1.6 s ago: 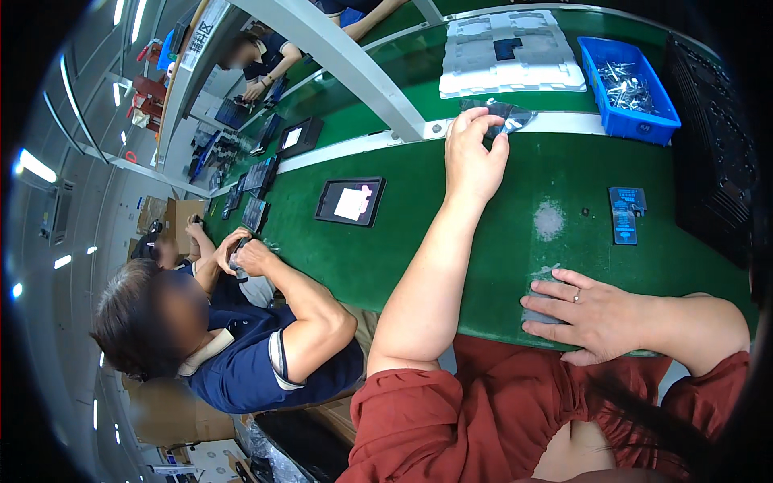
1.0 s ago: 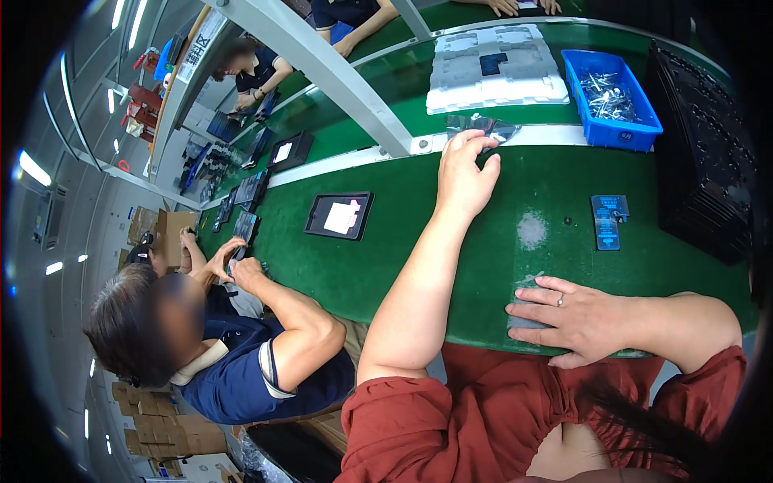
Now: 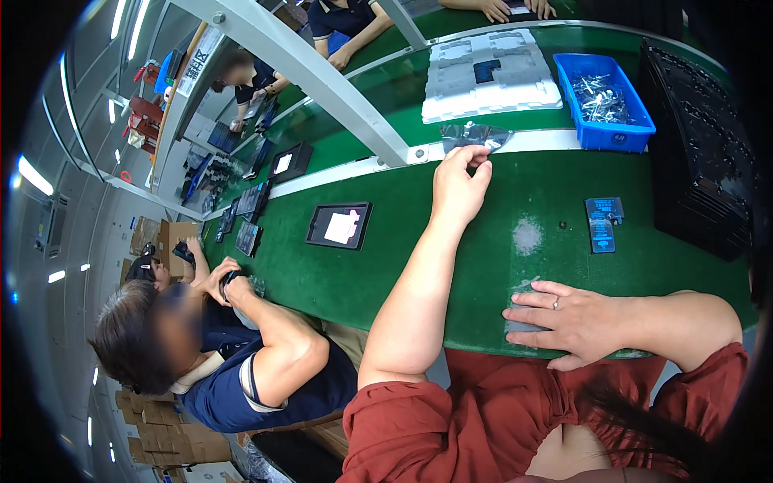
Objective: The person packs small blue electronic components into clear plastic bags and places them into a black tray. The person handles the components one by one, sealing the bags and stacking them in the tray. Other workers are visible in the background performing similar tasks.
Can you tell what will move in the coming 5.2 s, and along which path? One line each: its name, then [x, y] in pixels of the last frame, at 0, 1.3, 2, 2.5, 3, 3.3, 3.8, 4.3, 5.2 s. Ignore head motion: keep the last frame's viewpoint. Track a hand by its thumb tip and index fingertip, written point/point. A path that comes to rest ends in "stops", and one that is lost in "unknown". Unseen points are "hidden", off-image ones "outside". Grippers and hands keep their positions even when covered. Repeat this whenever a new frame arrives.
left hand: [487, 165]/[485, 151] [495, 173]/[497, 164] [501, 173]/[502, 164] [505, 174]/[505, 165] [505, 173]/[505, 165] [504, 173]/[504, 165] [504, 174]/[504, 166] stops

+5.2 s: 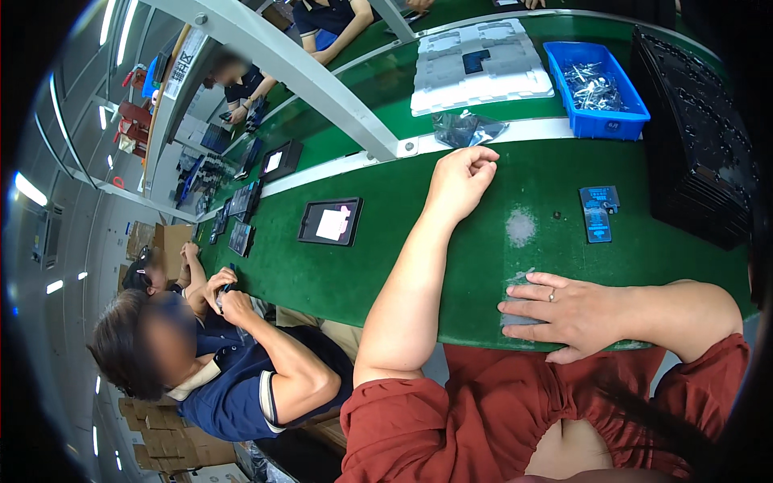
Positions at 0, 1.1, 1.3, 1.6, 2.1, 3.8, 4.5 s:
left hand: [490, 166]/[491, 158] [497, 166]/[496, 157] [497, 166]/[497, 158] [498, 166]/[497, 157] [498, 167]/[498, 158] [498, 168]/[497, 158] [438, 149]/[437, 137]

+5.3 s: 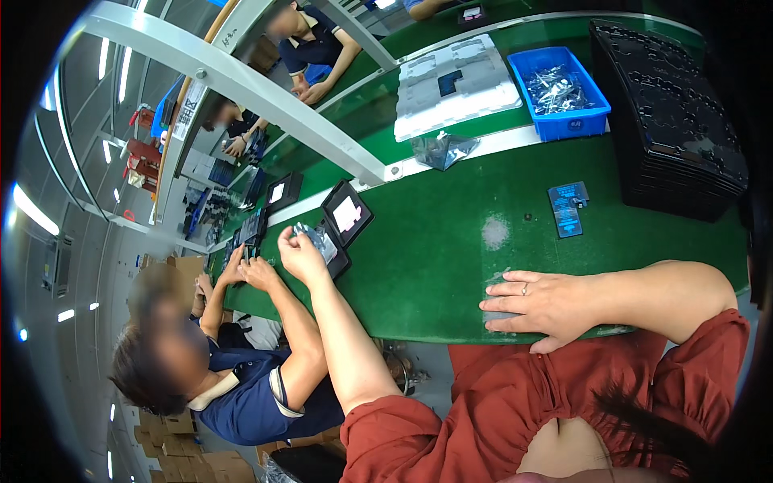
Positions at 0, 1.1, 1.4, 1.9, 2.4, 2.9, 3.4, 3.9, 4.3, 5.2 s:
translucent anti-static bag: [318, 245] [521, 199] [532, 231] [529, 255] [520, 263] [501, 208] [506, 206] [523, 211] [542, 201] [548, 206]
blue L-shaped battery: hidden [516, 201] [527, 240] [517, 231] [507, 222] [498, 214] [509, 207] [524, 213] [541, 206] [548, 207]
left hand: [303, 232]/[293, 227] [489, 168]/[496, 173] [520, 206]/[518, 204] [527, 224]/[520, 231] [530, 233]/[527, 240] [481, 175]/[485, 182] [491, 172]/[494, 176] [507, 178]/[511, 167] [527, 213]/[536, 188] [528, 212]/[528, 206]
right hand: [533, 349]/[491, 322] [515, 224]/[518, 210] [527, 210]/[531, 199] [536, 234]/[548, 229] [541, 243]/[557, 239] [531, 279]/[540, 270] [546, 107]/[540, 75] [534, 197]/[534, 212] [541, 181]/[541, 199] [545, 197]/[547, 188]

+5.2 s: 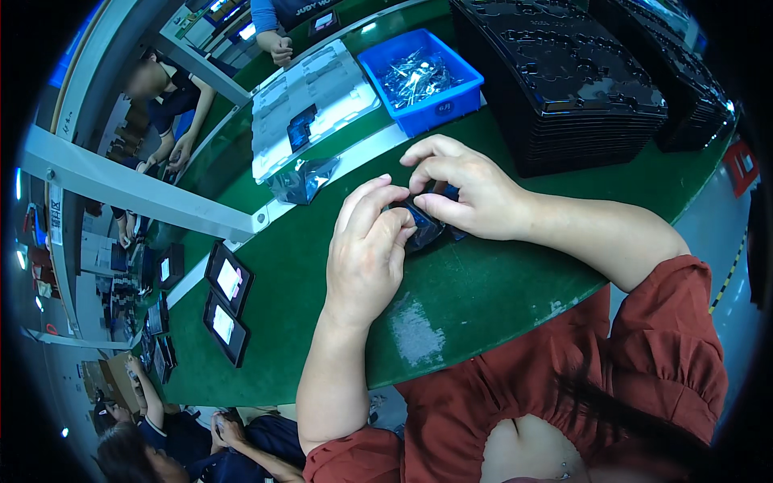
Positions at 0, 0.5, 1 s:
translucent anti-static bag: [425, 222] [401, 237] [323, 243]
blue L-shaped battery: [429, 214] [413, 198] [448, 211]
left hand: [407, 227]/[405, 222] [397, 209]/[380, 189] [314, 205]/[306, 216]
right hand: [422, 204]/[422, 192] [424, 187]/[430, 190] [429, 172]/[435, 172]

